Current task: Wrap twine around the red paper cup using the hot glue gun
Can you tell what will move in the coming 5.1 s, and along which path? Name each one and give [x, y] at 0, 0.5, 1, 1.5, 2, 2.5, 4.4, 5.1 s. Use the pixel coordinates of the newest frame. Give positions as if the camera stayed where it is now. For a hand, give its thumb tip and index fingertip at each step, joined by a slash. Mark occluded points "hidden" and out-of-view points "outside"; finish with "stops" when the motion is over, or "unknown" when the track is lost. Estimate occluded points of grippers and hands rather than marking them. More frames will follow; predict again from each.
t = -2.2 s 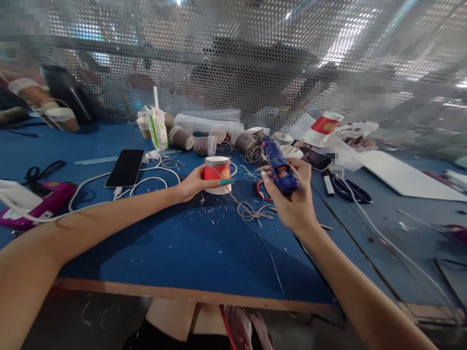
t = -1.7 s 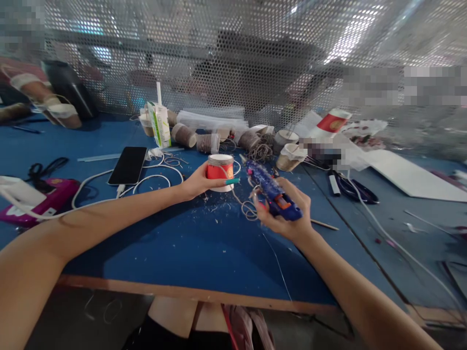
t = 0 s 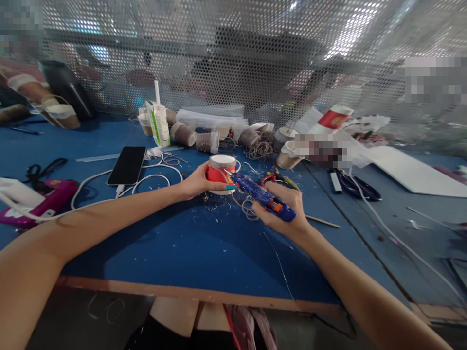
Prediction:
blue hot glue gun: [263, 197] [267, 197] [268, 198] [272, 196] [275, 191] [277, 184] [287, 189] [287, 189]
length of brown twine: [247, 208] [247, 208] [247, 208] [247, 208] [247, 208] [247, 208] [249, 190] [250, 196]
left hand: [230, 188]/[227, 168] [226, 187]/[227, 166] [225, 192]/[228, 166] [222, 189]/[229, 167] [220, 187]/[227, 166] [221, 187]/[228, 167] [213, 165]/[229, 173] [225, 197]/[236, 176]
right hand: [256, 199]/[269, 206] [257, 199]/[274, 206] [259, 199]/[275, 207] [261, 197]/[276, 207] [265, 194]/[282, 205] [269, 189]/[280, 197] [309, 170]/[305, 158] [263, 196]/[256, 191]

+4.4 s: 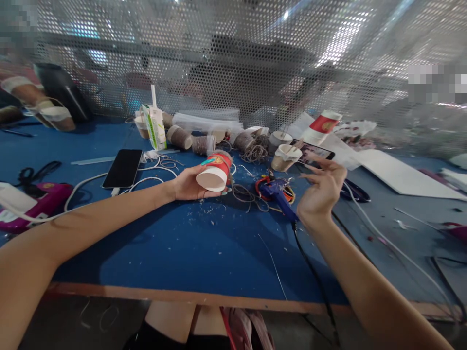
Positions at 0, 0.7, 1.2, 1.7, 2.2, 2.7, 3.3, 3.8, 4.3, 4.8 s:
red paper cup: [215, 171] [221, 181] [221, 180] [222, 180] [224, 182] [221, 181] [222, 183] [222, 183] [221, 183] [218, 184]
left hand: [208, 168]/[224, 175] [220, 199]/[232, 178] [226, 198]/[228, 174] [227, 202]/[230, 176] [230, 205]/[231, 175] [224, 201]/[231, 175] [224, 203]/[232, 180] [221, 201]/[229, 178] [215, 198]/[230, 179] [216, 196]/[232, 179]
right hand: [301, 173]/[297, 161] [256, 198]/[250, 193] unknown

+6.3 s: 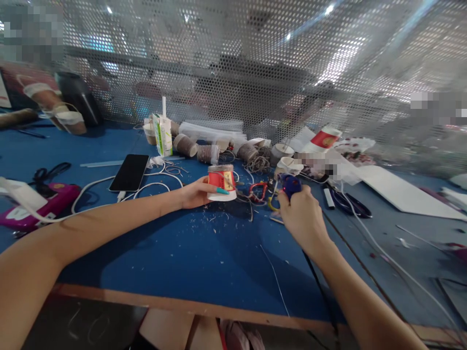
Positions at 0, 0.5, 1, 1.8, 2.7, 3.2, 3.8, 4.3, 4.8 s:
red paper cup: [221, 183] [223, 185] [224, 186] [223, 185] [222, 184] [220, 182] [221, 180] [223, 184] [215, 172]
blue hot glue gun: [290, 186] [279, 196] [265, 204] [267, 205] [270, 199] [269, 191] [267, 205] stops
length of brown twine: [246, 200] [246, 200] [246, 200] [246, 200] [246, 200] [246, 200] [244, 195] [246, 190] [242, 198]
left hand: [220, 191]/[230, 179] [224, 194]/[231, 179] [225, 198]/[230, 183] [225, 198]/[231, 183] [217, 192]/[229, 180] [214, 190]/[228, 180] [216, 184]/[229, 181] [213, 187]/[231, 184] [208, 170]/[224, 175]
right hand: [279, 191]/[285, 194] [255, 200]/[259, 202] [248, 207]/[251, 214] [249, 208]/[257, 217] [253, 204]/[262, 215] [257, 196]/[269, 202] [250, 203]/[260, 193] [261, 193]/[262, 194] [297, 196]/[301, 186]

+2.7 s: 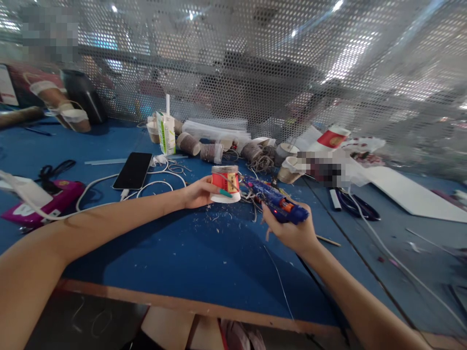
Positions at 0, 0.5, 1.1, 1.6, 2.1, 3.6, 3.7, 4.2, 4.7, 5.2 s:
red paper cup: [225, 184] [224, 182] [224, 180] [226, 184] [218, 172] [230, 193] [230, 192] [230, 193] [231, 192] [228, 190]
length of brown twine: [252, 201] [252, 201] [248, 195] [250, 190] [245, 198] [252, 202] stops
left hand: [221, 192]/[233, 179] [217, 190]/[232, 179] [219, 183]/[232, 180] [217, 187]/[235, 184] [211, 170]/[228, 174] [230, 208]/[238, 188] [230, 207]/[238, 189] [233, 211]/[237, 188] [228, 205]/[238, 189] [228, 207]/[240, 191]
right hand: [257, 205]/[267, 216] [261, 196]/[273, 203] [254, 203]/[264, 193] [265, 194]/[266, 195] [303, 197]/[307, 187] [260, 214]/[258, 215] [270, 209]/[267, 212] [254, 221]/[251, 225] [275, 206]/[276, 208] [248, 220]/[246, 222]

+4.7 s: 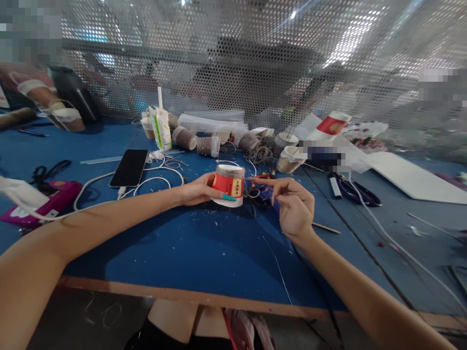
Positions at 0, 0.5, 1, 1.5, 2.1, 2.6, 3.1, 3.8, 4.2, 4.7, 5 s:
red paper cup: [229, 185] [226, 183] [224, 184] [225, 185] [229, 180] [215, 159] [216, 160] [220, 164] [224, 172] [226, 175] [226, 176]
blue hot glue gun: [269, 196] [269, 196] [269, 196] [269, 196] [269, 196] [269, 196] [269, 196] [275, 190] [309, 163] [270, 188] [269, 191]
length of brown twine: [252, 193] [252, 193] [252, 193] [252, 192] [252, 191] [254, 190] [249, 201] stops
left hand: [226, 198]/[236, 181] [226, 199]/[238, 184] [223, 202]/[238, 182] [220, 200]/[236, 182] [221, 193]/[233, 176] [210, 165]/[217, 161] [209, 164]/[223, 162] [210, 168]/[228, 167] [222, 180]/[232, 175] [227, 184]/[231, 173] [229, 185]/[232, 174]
right hand: [274, 196]/[275, 198] [247, 212]/[245, 213] [258, 201]/[261, 200] [265, 198]/[267, 198] [261, 196]/[266, 192] [301, 174]/[299, 177] unknown

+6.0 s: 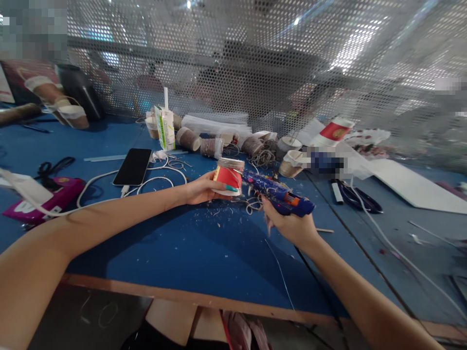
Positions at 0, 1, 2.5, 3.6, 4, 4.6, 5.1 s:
red paper cup: [229, 178] [226, 176] [229, 176] [227, 175] [230, 184] [230, 187] [232, 190]
blue hot glue gun: [279, 195] [283, 193] [295, 222] stops
length of brown twine: [252, 204] [252, 204] [251, 198] [253, 191] hidden hidden hidden
left hand: [229, 188]/[234, 176] [225, 185]/[233, 175] [223, 183]/[237, 184] [217, 171]/[234, 183] [223, 196]/[237, 188] [223, 200]/[237, 189] [231, 206]/[240, 192]
right hand: [256, 197]/[267, 209] [264, 197]/[275, 207] [237, 210]/[252, 187] [291, 196]/[294, 168] [267, 217]/[253, 212] [303, 183]/[293, 191] [266, 213]/[256, 215]

